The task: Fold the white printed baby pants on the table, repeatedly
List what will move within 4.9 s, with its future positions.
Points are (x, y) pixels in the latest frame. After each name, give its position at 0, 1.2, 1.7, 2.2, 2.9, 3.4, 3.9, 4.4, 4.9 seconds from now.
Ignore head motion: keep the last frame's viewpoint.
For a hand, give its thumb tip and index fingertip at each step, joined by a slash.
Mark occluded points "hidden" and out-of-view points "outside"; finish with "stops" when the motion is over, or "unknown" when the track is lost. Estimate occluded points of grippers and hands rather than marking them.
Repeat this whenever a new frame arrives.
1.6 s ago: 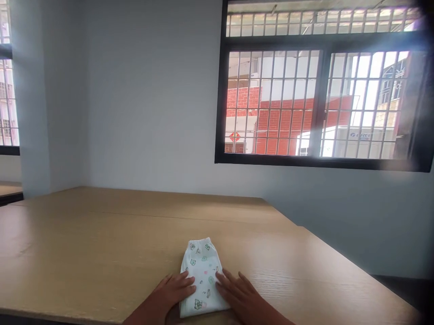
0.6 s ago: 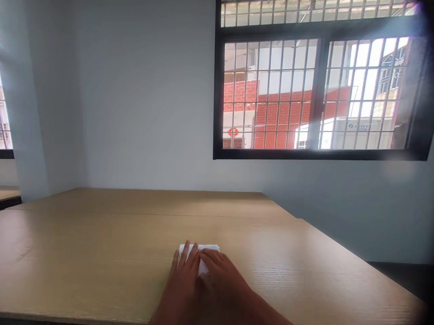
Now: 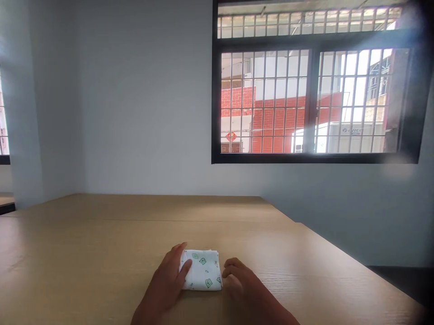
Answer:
white printed baby pants: (202, 270) (224, 279) (207, 242) (214, 276) (213, 256) (214, 260) (215, 267) (207, 260) (208, 263)
left hand: (186, 260)/(185, 244) (184, 225)/(180, 227) (223, 295)/(225, 268) unknown
right hand: (230, 281)/(222, 278) (259, 248)/(259, 242) (223, 242)/(219, 236) (254, 311)/(245, 281) (252, 246)/(254, 251) (251, 247)/(249, 243) (258, 263)/(256, 255) (220, 262)/(218, 250) (211, 250)/(208, 242)

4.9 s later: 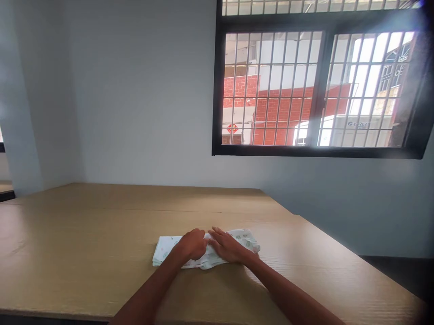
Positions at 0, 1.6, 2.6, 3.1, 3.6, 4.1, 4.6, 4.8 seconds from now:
white printed baby pants: (207, 253) (204, 287) (203, 270) (205, 300) (201, 281) (202, 280) stops
left hand: (206, 242)/(204, 241) (188, 250)/(200, 245) (199, 244)/(204, 238) outside/(197, 313) (188, 268)/(184, 249) (192, 290)/(194, 263) (181, 285)/(177, 259) (193, 274)/(189, 249)
right hand: (210, 241)/(207, 232) (236, 289)/(229, 283) (207, 236)/(202, 230) (229, 318)/(213, 305) (227, 275)/(218, 250) (206, 320)/(208, 266) (221, 323)/(226, 281) (221, 278)/(222, 259)

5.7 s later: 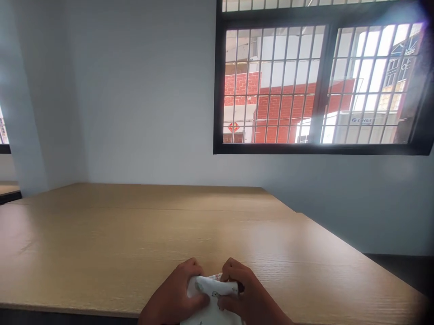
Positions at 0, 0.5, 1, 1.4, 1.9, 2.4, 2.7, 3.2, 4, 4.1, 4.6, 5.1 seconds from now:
white printed baby pants: (214, 301) (216, 306) (233, 279) (218, 250) (207, 249) (205, 281) (200, 262) (205, 267) (207, 256) (207, 253) stops
left hand: (201, 298)/(203, 288) outside/(202, 317) (190, 228)/(191, 217) (212, 260)/(214, 242) outside/(214, 260) (137, 288)/(142, 285) (152, 241)/(152, 244) (157, 251)/(152, 252) (211, 264)/(212, 245) (190, 259)/(189, 242) (188, 255)/(185, 238) (191, 253)/(188, 239)
right hand: (225, 300)/(224, 291) (242, 312)/(257, 319) (254, 227)/(259, 223) (230, 228)/(225, 225) (246, 229)/(245, 230) (276, 305)/(275, 307) (249, 245)/(255, 255) (249, 248)/(247, 244) (214, 255)/(214, 239) (227, 255)/(228, 237) (230, 247)/(231, 233) (223, 249)/(222, 234)

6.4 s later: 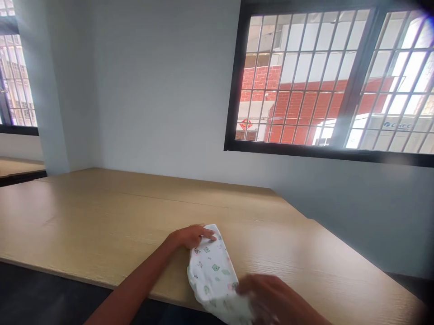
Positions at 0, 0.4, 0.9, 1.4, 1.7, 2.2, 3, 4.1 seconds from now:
white printed baby pants: (216, 275) (212, 259) (213, 261) (214, 252) (212, 260) (216, 282) (223, 241) (218, 237)
left hand: (201, 243)/(215, 242) (203, 224)/(209, 223) (207, 252)/(214, 241) (208, 268)/(213, 247) (186, 258)/(190, 243) outside/(202, 309) (217, 230)/(222, 225) (211, 227)/(215, 230)
right hand: (242, 288)/(227, 271) (212, 230)/(205, 220) (212, 254)/(206, 236) (215, 288)/(213, 252) (229, 296)/(223, 256) outside/(222, 309) (228, 227)/(223, 222) (227, 230)/(223, 225)

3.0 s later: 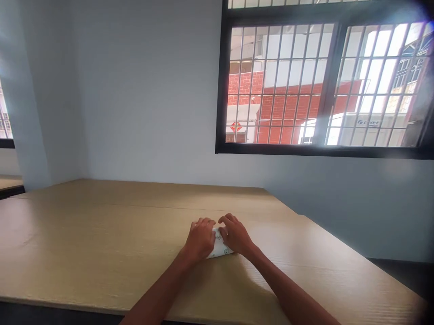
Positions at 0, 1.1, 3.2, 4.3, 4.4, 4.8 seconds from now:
white printed baby pants: (218, 244) (213, 240) (243, 288) (216, 245) (216, 242) (216, 252)
left hand: (212, 233)/(216, 228) (206, 231)/(210, 233) (184, 243)/(190, 234) (215, 252)/(215, 234) (244, 307)/(250, 278) (192, 316)/(200, 303)
right hand: (223, 229)/(217, 224) (222, 232)/(218, 228) (260, 230)/(268, 224) (227, 232)/(226, 224) (229, 230)/(228, 223) (241, 245)/(246, 241)

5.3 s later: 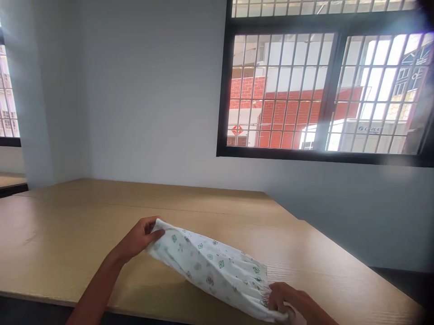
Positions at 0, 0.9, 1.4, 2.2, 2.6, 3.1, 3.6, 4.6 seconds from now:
white printed baby pants: (214, 269) (205, 239) (207, 242) (206, 240) (209, 244) (208, 237) stops
left hand: (167, 231)/(164, 234) (168, 229)/(170, 226) (215, 240)/(214, 233) (189, 236)/(185, 229) (175, 237)/(169, 234) (170, 230)/(176, 215) unknown

